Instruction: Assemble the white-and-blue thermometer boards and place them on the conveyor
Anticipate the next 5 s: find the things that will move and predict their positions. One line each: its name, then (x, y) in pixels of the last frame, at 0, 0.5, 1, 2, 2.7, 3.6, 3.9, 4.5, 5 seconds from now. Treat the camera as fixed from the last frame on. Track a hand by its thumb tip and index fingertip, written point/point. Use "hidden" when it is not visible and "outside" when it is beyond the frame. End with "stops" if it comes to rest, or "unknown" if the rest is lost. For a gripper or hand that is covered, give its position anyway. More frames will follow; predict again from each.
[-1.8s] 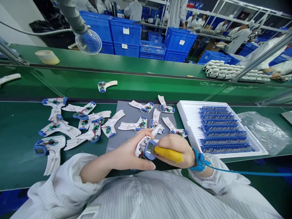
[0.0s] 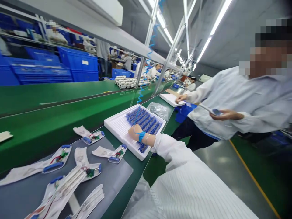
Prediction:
white-and-blue thermometer board: hidden hidden (77, 187) (79, 175) (66, 191) (56, 204) (54, 189) (113, 100) (113, 100)
white-and-blue thermometer board: (45, 123) (45, 123) (45, 123) (45, 123) (45, 123) (45, 123) (45, 123) (63, 133) (75, 140)
small blue plastic trigger: hidden (119, 139) (67, 198) (63, 193) (55, 205) (49, 207) hidden hidden hidden

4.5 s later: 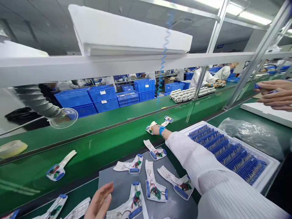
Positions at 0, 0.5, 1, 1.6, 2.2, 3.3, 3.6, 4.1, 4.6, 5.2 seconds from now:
white-and-blue thermometer board: (137, 148) (143, 156) (148, 170) (151, 173) (152, 181) (150, 170) (141, 181) (143, 172) (159, 127) (159, 127)
white-and-blue thermometer board: (60, 167) (60, 167) (60, 167) (60, 167) (60, 167) (60, 167) (60, 167) (60, 167) (60, 167) (129, 172)
small blue plastic trigger: hidden hidden hidden (165, 180) (164, 190) (160, 182) (156, 180) (150, 176) hidden hidden

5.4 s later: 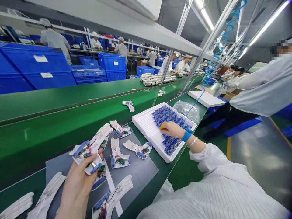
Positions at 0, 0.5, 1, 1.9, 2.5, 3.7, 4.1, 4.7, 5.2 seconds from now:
white-and-blue thermometer board: (91, 151) (128, 156) (125, 157) (118, 156) (102, 151) (137, 109) stops
white-and-blue thermometer board: outside outside outside outside outside hidden (90, 164) (118, 172) (112, 171)
small blue plastic trigger: hidden (146, 156) (133, 158) (125, 154) hidden hidden hidden hidden hidden
small blue plastic trigger: hidden hidden hidden hidden hidden hidden (159, 152) (129, 176) (122, 164)
left hand: (96, 154)/(92, 143) (128, 164)/(122, 148) (129, 158)/(121, 145) (123, 156)/(115, 146) (109, 150)/(98, 143) unknown
right hand: (160, 129)/(159, 130) (147, 152)/(146, 152) (131, 162)/(130, 152) (128, 157)/(126, 153) (118, 136)/(114, 131) (166, 149)/(166, 149) (159, 146)/(155, 148) (128, 167)/(126, 170) (120, 175)/(121, 159)

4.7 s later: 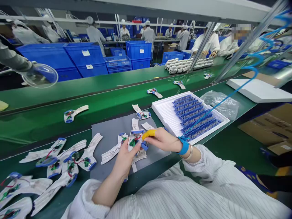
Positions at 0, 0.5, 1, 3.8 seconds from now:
white-and-blue thermometer board: (137, 139) (130, 136) (129, 138) (127, 95)
white-and-blue thermometer board: (74, 113) (74, 113) (74, 113) (100, 156)
small blue plastic trigger: (144, 145) (140, 137) (138, 137) hidden
left hand: (141, 142)/(139, 136) (136, 137)/(133, 135) (138, 137)/(134, 136) (110, 168)/(107, 147)
right hand: (145, 138)/(143, 141) (138, 143)/(139, 133) (140, 143)/(140, 134) (113, 156)/(112, 155)

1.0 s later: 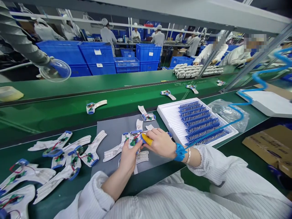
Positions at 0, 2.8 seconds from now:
white-and-blue thermometer board: (137, 139) (138, 96)
white-and-blue thermometer board: (95, 106) (109, 154)
left hand: (143, 139)/(138, 137) (114, 167)/(112, 145)
right hand: (144, 145)/(144, 137) (119, 156)/(118, 154)

